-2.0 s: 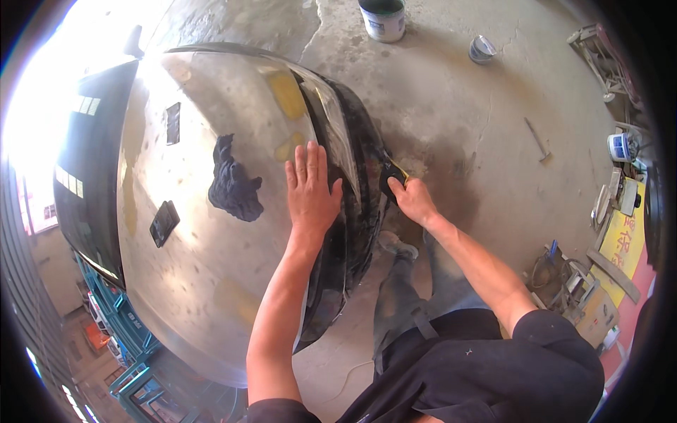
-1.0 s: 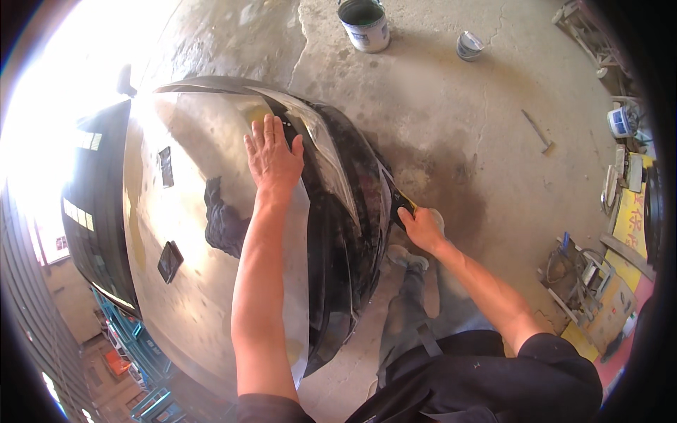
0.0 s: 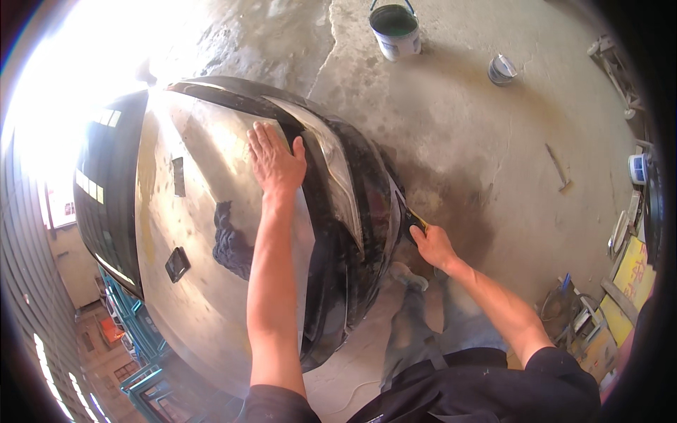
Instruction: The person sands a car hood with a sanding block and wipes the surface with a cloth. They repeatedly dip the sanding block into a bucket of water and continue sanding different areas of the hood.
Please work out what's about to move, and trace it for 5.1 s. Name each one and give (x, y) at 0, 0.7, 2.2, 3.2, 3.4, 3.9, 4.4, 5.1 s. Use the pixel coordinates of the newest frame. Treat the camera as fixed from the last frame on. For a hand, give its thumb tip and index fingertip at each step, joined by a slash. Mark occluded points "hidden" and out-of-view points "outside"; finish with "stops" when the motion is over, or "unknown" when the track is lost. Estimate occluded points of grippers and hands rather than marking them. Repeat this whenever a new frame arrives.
black sanding block: (415, 223) (423, 229) (290, 194) (303, 203) (281, 182) (304, 207) (276, 175) (292, 205)
dark blue cloth: (231, 244) (231, 244) (231, 244) (241, 231) stops
left hand: (298, 139)/(263, 124) (330, 207)/(298, 176) (248, 233)/(215, 223) (264, 210)/(255, 210) stops
right hand: (411, 227)/(417, 235) (420, 231)/(429, 238) (267, 180)/(286, 175) (289, 180)/(295, 176) (282, 170)/(285, 165) (291, 184)/(297, 179) (278, 169)/(281, 163) (285, 189)/(289, 186)

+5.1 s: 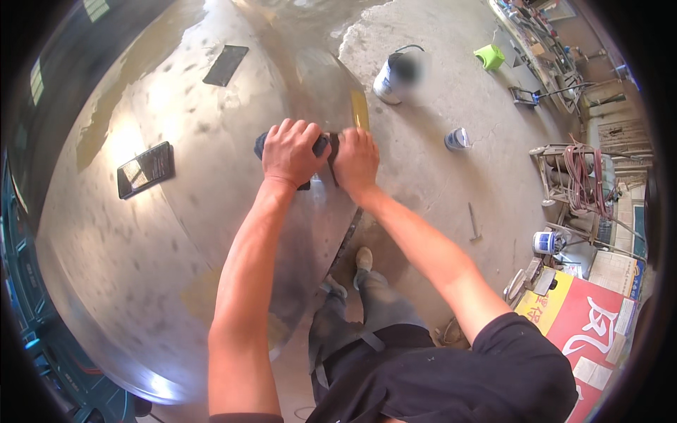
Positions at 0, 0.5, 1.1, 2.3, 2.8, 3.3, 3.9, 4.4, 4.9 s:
black sanding block: (335, 155) (322, 119) (347, 147) (329, 182) (327, 156) (332, 169) (334, 128) (327, 136) (332, 123)
left hand: (323, 142)/(315, 139) (325, 142)/(317, 138) (316, 133)/(310, 131) (309, 144)/(302, 142) (311, 142)/(305, 140) (310, 134)/(303, 136) (309, 127)/(301, 129) (317, 132)/(309, 130) (326, 137)/(315, 133)
right hand: (338, 139)/(343, 138) (326, 113)/(332, 113) (347, 165)/(350, 141) (328, 198)/(332, 159) (323, 182)/(324, 143) (334, 195)/(328, 162) (330, 100)/(339, 108) (329, 118)/(336, 118) (336, 108)/(342, 111)

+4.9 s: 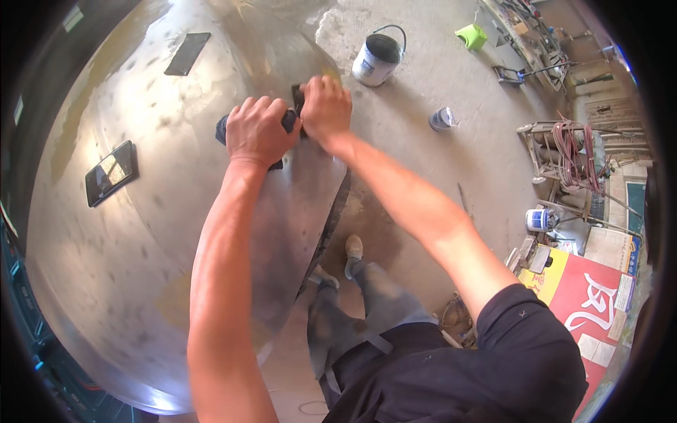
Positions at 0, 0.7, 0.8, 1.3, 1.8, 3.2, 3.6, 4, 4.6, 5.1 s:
black sanding block: (299, 106) (303, 124) (302, 140) (305, 115) (303, 103) (308, 165) (316, 168) (296, 155) (299, 170) (302, 168)
left hand: (293, 120)/(280, 117) (290, 118)/(278, 115) (288, 120)/(276, 117) (292, 120)/(281, 117) (292, 116)/(281, 117) (279, 113)/(268, 118) (280, 115)/(270, 120) (283, 122)/(272, 124) (278, 117)/(267, 125) (275, 116)/(266, 122)
right hand: (302, 89)/(310, 91) (307, 107)/(311, 106) (304, 116)/(309, 116) (305, 100)/(312, 99) (308, 86)/(312, 85) (298, 185)/(311, 142) (304, 187)/(312, 145) (288, 185)/(298, 137) (293, 194)/(288, 150) (299, 189)/(292, 146)

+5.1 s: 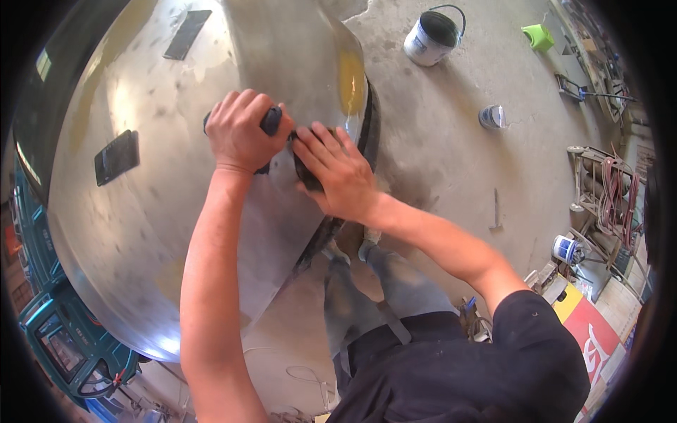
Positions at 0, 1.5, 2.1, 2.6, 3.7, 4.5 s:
black sanding block: (306, 167) (315, 165) (319, 179) hidden (331, 158) (321, 169)
dark blue cloth: (251, 127) (252, 128) (251, 126) (240, 119) (246, 117) (251, 113)
left hand: (279, 108)/(266, 115) (284, 108)/(271, 113) (282, 108)/(270, 111) (265, 88)/(253, 99) (266, 87)/(253, 99) (268, 88)/(257, 96)
right hand: (301, 188)/(296, 142) (306, 188)/(306, 138) (308, 195)/(308, 144) (335, 128)/(299, 96) (326, 175)/(329, 131) (304, 203)/(319, 160)

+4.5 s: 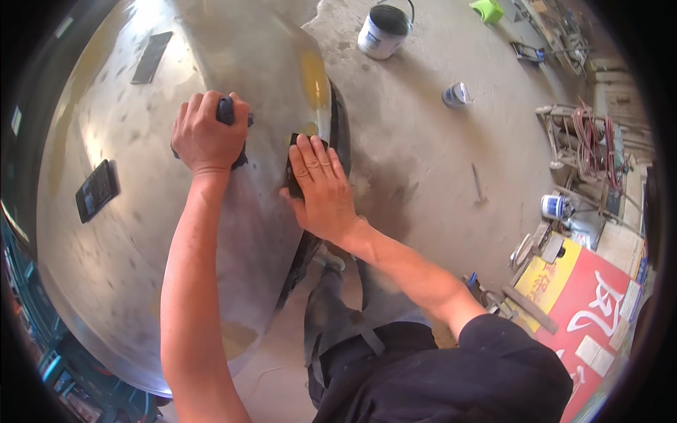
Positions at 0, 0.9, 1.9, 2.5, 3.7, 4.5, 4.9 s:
black sanding block: (296, 167) (295, 151) (288, 168) (285, 168) (496, 204) (448, 78) (461, 84)
dark blue cloth: (219, 125) (223, 122) (221, 146) (224, 148) (192, 158) stops
left hand: (232, 98)/(222, 107) (224, 99)/(214, 108) (245, 132)/(230, 126) (240, 130)/(230, 137) (317, 194)/(282, 173) (319, 175)/(286, 157) (319, 159)/(280, 150)
right hand: (286, 205)/(292, 158) (280, 190)/(291, 144) (279, 190)/(283, 143) (278, 191)/(280, 146) (495, 187)/(495, 200) (446, 68)/(453, 85) (461, 74)/(463, 87)

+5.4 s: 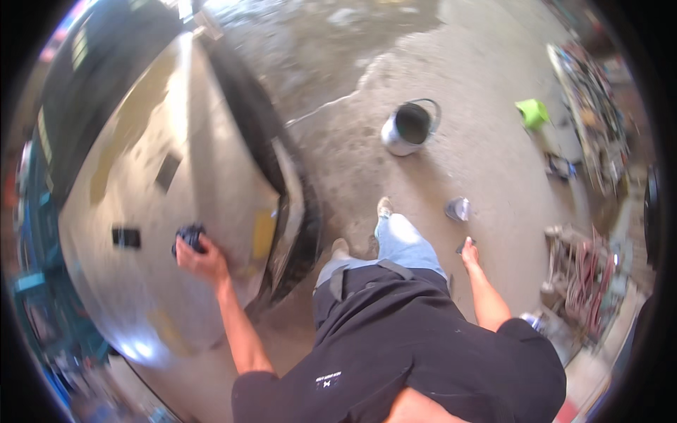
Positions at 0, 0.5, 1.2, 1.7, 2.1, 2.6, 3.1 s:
black sanding block: (464, 246) (461, 187) hidden hidden hidden (445, 116) (460, 53)
dark blue cloth: (190, 239) (381, 150) hidden hidden (411, 146) (431, 120) (447, 84)
left hand: (202, 233)/(178, 235) (380, 143)/(374, 147) (386, 194)/(382, 195) (396, 178)/(397, 181) (396, 200)/(396, 201) (391, 183)/(388, 185) (395, 120)/(389, 130)
right hand: (467, 235)/(463, 249) (459, 178)/(457, 197) (420, 145)/(423, 145) (410, 158)/(412, 157) (414, 150)/(415, 149) (445, 117)/(443, 115) (467, 54)/(458, 56)

